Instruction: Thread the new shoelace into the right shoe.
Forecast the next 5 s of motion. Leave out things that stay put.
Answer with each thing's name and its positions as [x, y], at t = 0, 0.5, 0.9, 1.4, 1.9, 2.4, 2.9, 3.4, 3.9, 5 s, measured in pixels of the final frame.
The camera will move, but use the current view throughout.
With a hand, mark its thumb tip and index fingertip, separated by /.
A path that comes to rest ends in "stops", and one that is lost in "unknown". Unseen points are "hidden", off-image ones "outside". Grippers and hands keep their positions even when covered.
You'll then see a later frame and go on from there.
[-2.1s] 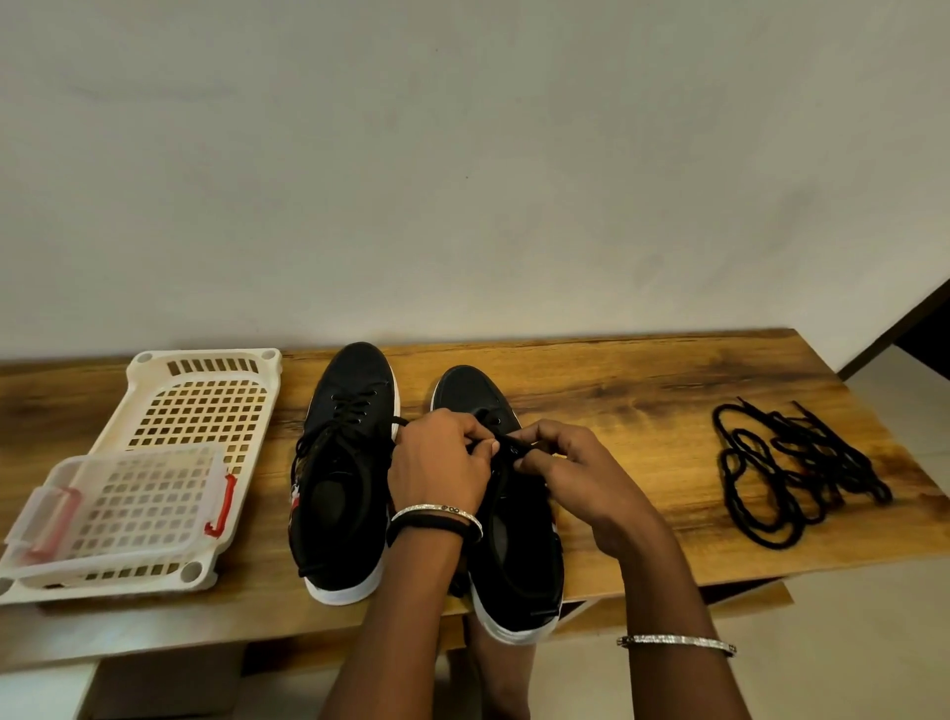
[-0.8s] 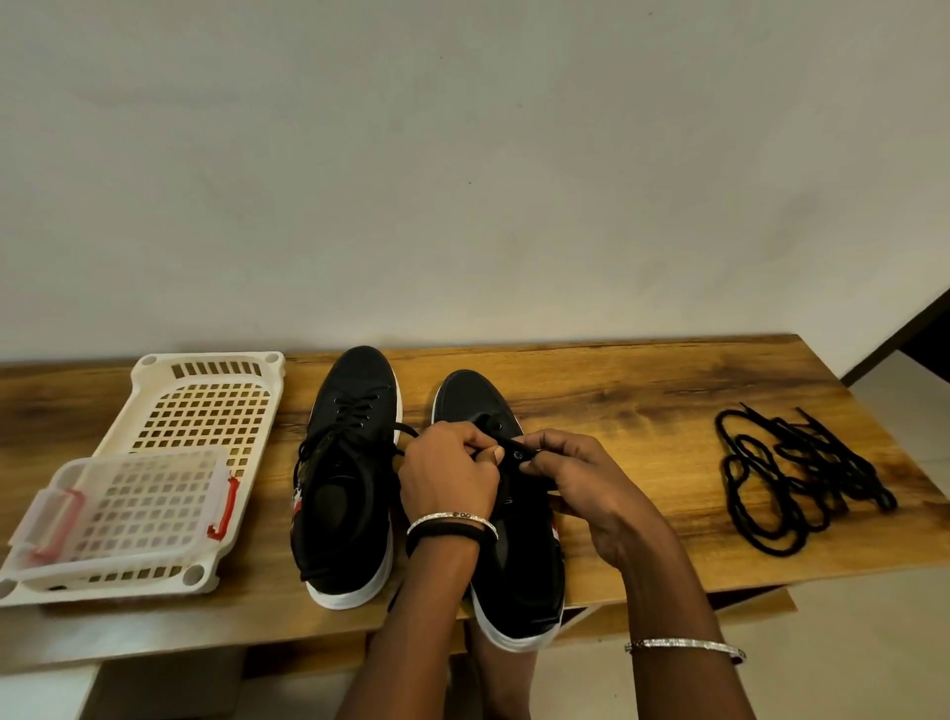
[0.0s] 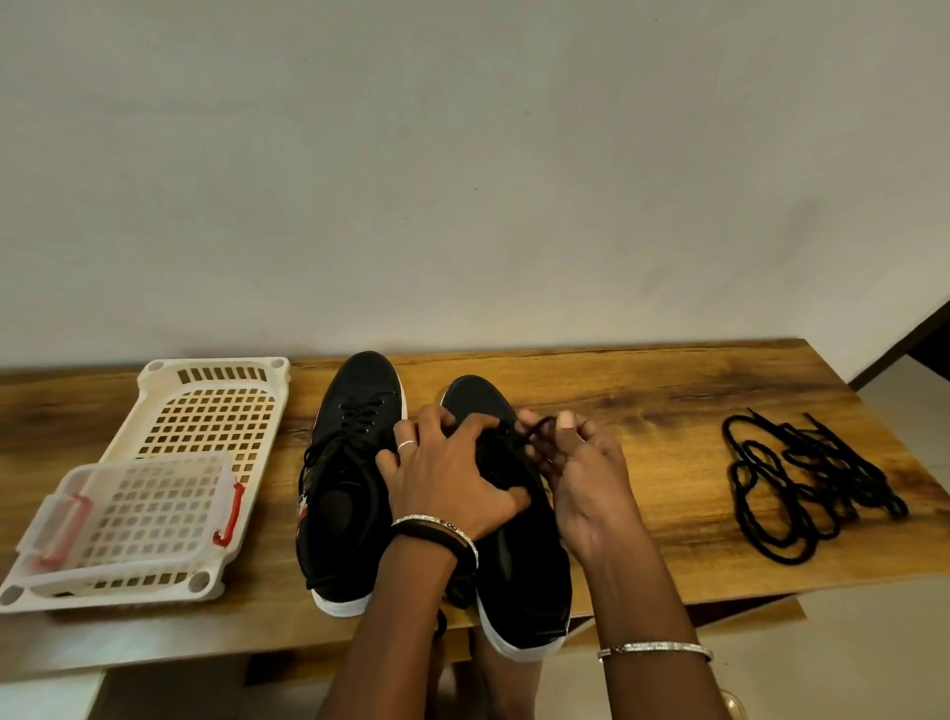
black shoelace: [540, 425] [551, 468] [569, 442] [568, 455] [586, 481] [576, 517] [566, 464] [568, 450] [524, 450] [532, 460]
left hand: [526, 489]/[494, 418] [533, 497]/[485, 425] [530, 494]/[484, 423] [531, 490]/[454, 390] [530, 493]/[455, 404] [530, 498]/[457, 414] [525, 489]/[449, 420] [510, 464]/[470, 466] [472, 459]/[469, 466] [474, 423]/[469, 430]
right hand: [560, 412]/[545, 417] [537, 470]/[530, 463] [623, 399]/[623, 405] [537, 452]/[532, 461] [604, 416]/[611, 425] [550, 436]/[546, 443] [571, 417]/[546, 428] [531, 436]/[532, 445] [530, 440]/[533, 461] [550, 437]/[536, 475]

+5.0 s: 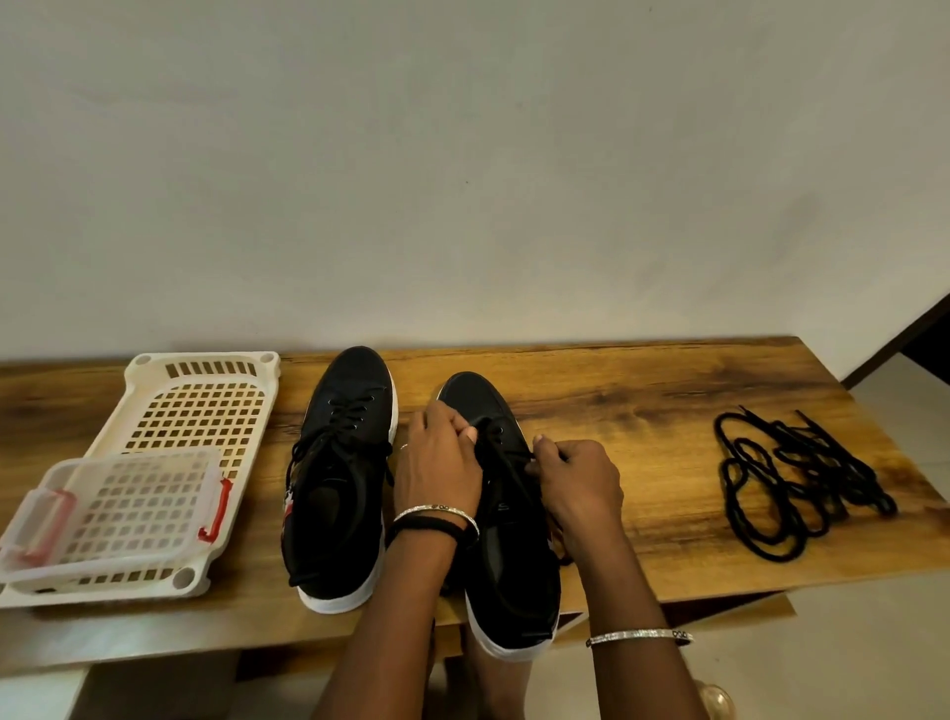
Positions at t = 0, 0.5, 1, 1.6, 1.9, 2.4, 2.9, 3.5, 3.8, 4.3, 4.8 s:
black shoelace: [522, 457] [542, 454] [513, 456] [524, 436] [547, 418] [572, 394] [611, 425] [600, 435] [591, 426] [531, 408] [499, 408]
left hand: [464, 420]/[459, 427] [469, 463]/[465, 488] [442, 451]/[445, 454] [438, 416]/[442, 412] [463, 395]/[468, 385] [483, 400]/[485, 406] [458, 401]/[449, 390] [579, 461]/[565, 457] [558, 442]/[549, 443] [527, 396]/[530, 401] [461, 386]/[477, 390]
right hand: [541, 434]/[527, 472] [511, 453]/[518, 465] [520, 454]/[526, 474] [540, 418]/[528, 447] [570, 399]/[552, 436] [647, 381]/[639, 415] [769, 390]/[762, 359] [644, 371]/[601, 353] [628, 368]/[577, 352] [552, 395]/[519, 391] [508, 437]/[502, 449]

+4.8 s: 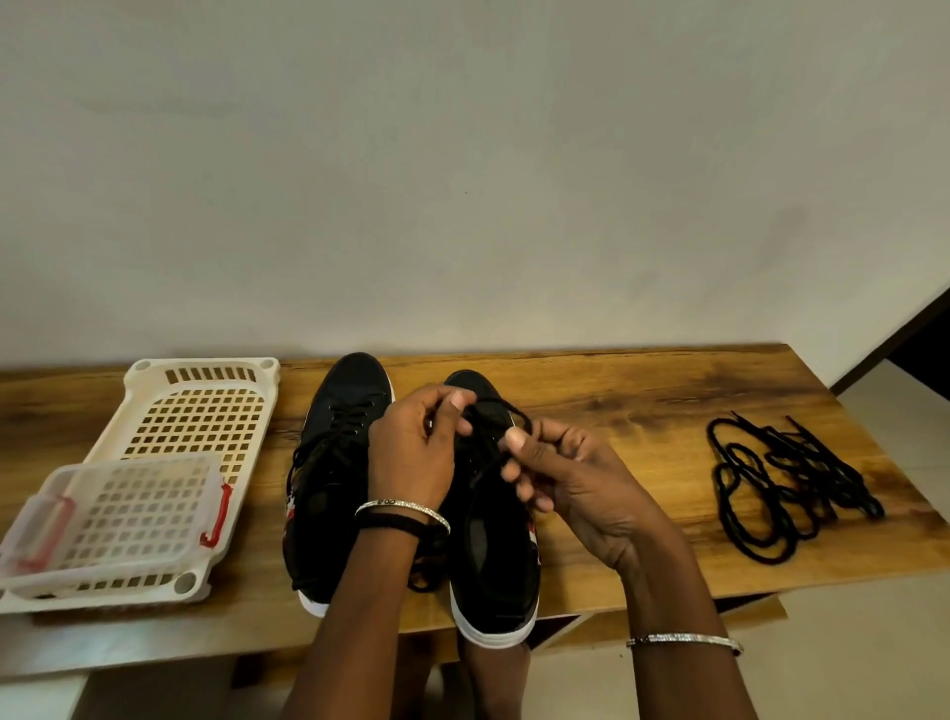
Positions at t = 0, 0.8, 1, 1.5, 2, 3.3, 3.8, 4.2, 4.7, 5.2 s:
black shoelace: [497, 413] [516, 420] [511, 428] [505, 429] [491, 427] [404, 430] [412, 423] [426, 455] [422, 420] [411, 438]
left hand: [460, 391]/[475, 395] [463, 480]/[466, 456] [456, 485]/[460, 459] [450, 447]/[458, 456] [433, 431]/[440, 441] [450, 422]/[432, 404] [375, 376]/[393, 390] [461, 456]/[450, 446] [395, 391]/[399, 411] [430, 413]/[415, 440]
right hand: [506, 441]/[500, 453] [495, 453]/[491, 451] [488, 453]/[484, 454] [480, 457]/[479, 453] [475, 471]/[477, 425] [482, 481]/[492, 379] [480, 481]/[497, 384] [481, 489]/[483, 443] [479, 486]/[511, 435] [478, 484]/[484, 442]

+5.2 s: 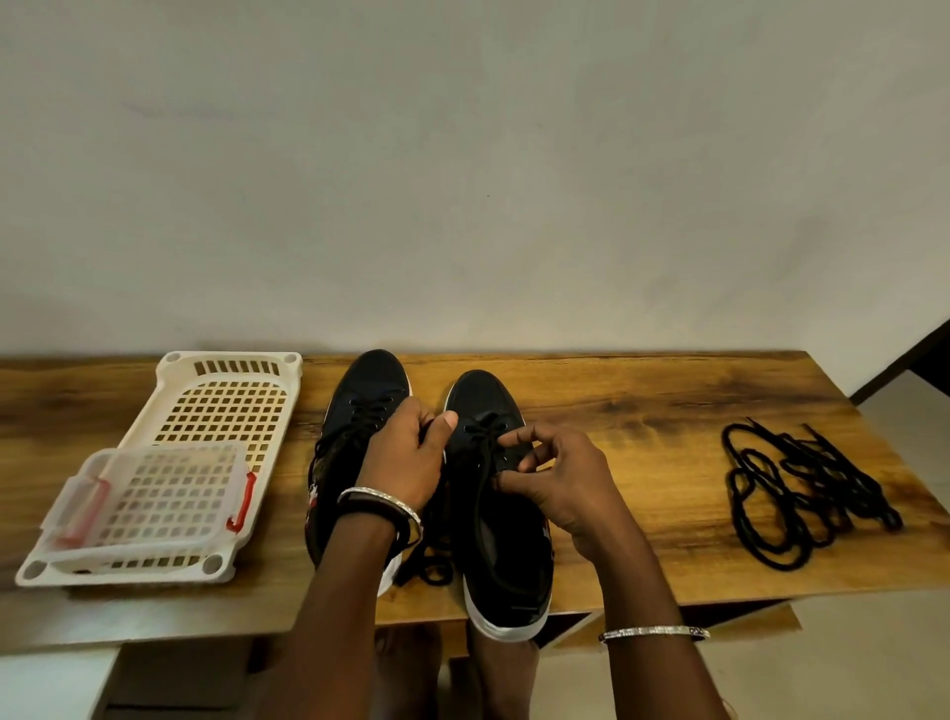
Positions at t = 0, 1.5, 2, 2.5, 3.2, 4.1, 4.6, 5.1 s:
black sneaker with white sole: [497, 506] [517, 497] [517, 497] [517, 497] [517, 497] [517, 497] [514, 497] [525, 502]
black shoelace: [430, 434] [495, 391] [579, 389] [614, 474] [522, 424] [508, 422] [480, 414] [516, 421]
left hand: [449, 409]/[434, 435] [487, 382]/[506, 382] [430, 404]/[428, 387] [534, 442]/[495, 429] [524, 437]/[567, 400] [521, 429]/[531, 408] [453, 395]/[455, 396] [518, 431]/[517, 432]
right hand: [494, 481]/[501, 440] [498, 418]/[486, 432] unknown

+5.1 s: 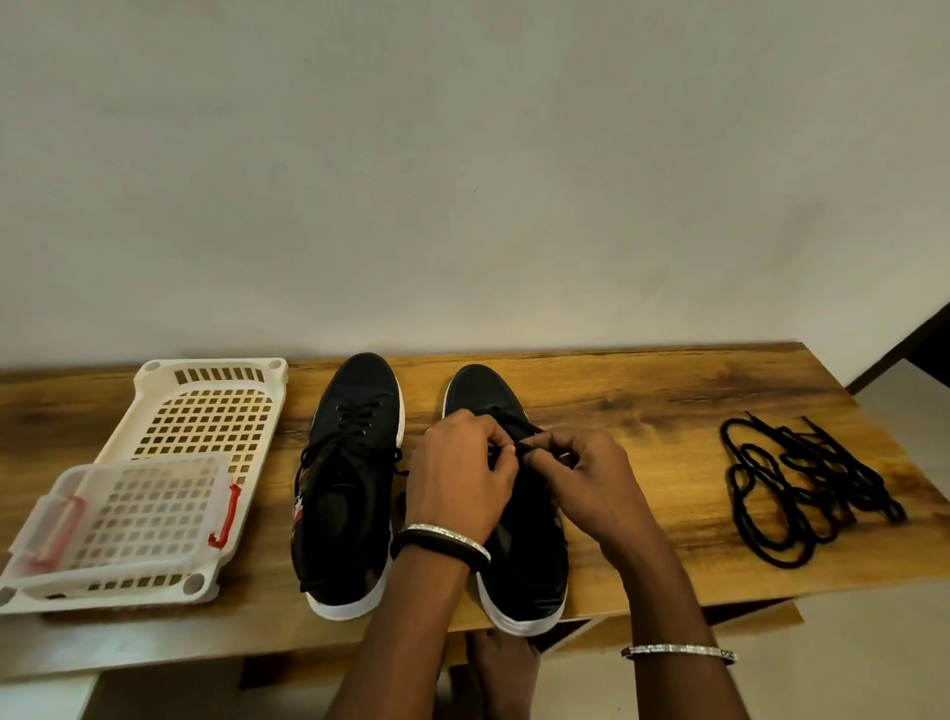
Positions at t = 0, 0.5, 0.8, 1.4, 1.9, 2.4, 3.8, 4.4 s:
black shoelace: [509, 423] [431, 446] [432, 446] [431, 444] [519, 429] [583, 457] [560, 419] [559, 444]
left hand: [510, 433]/[510, 434] [512, 440]/[511, 444] [508, 440]/[501, 439] [505, 437]/[503, 440] [516, 445]/[502, 416] [510, 458]/[509, 416] [516, 464]/[469, 414] [521, 463]/[473, 412]
right hand: [530, 452]/[512, 450] [539, 452]/[511, 459] [540, 449]/[512, 459] [537, 444]/[514, 458] [531, 429]/[522, 438] [647, 399]/[636, 403] [580, 412]/[565, 424] [534, 443]/[527, 424]

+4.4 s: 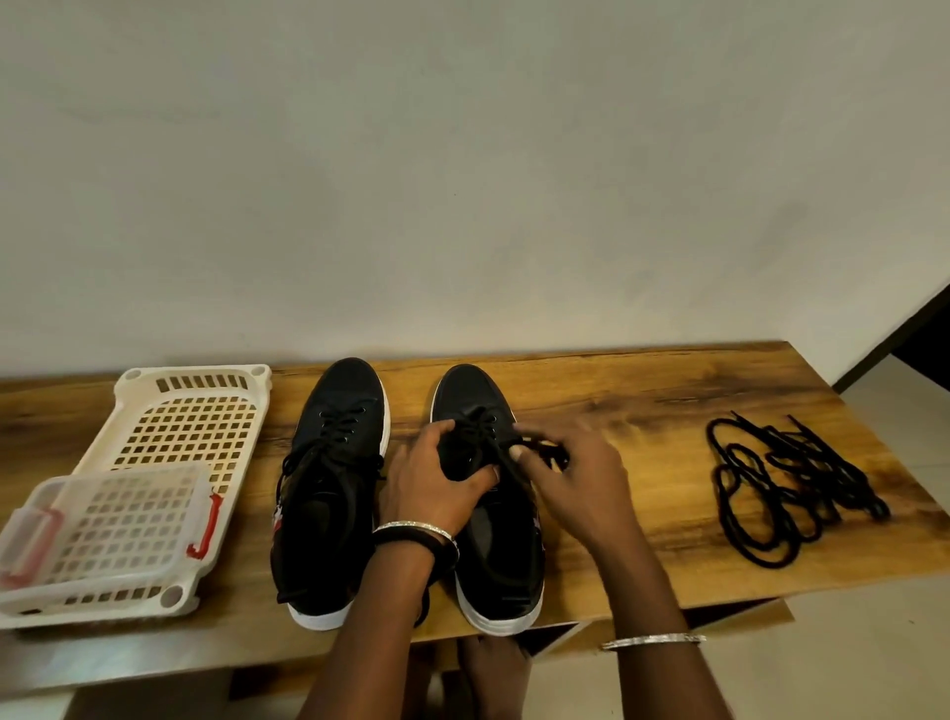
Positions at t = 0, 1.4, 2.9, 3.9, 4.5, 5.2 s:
black shoelace: [542, 447] [543, 452] [569, 397] [486, 427] [486, 430] [503, 449]
left hand: [504, 467]/[457, 416] [445, 452]/[451, 460] [380, 398]/[380, 385] [473, 429]/[481, 416] [470, 436]/[480, 421] [493, 439]/[497, 438]
right hand: [517, 446]/[511, 427] [569, 458]/[556, 463] [619, 388]/[595, 366] [511, 445]/[498, 418] [503, 441]/[509, 418] [504, 465]/[509, 456]

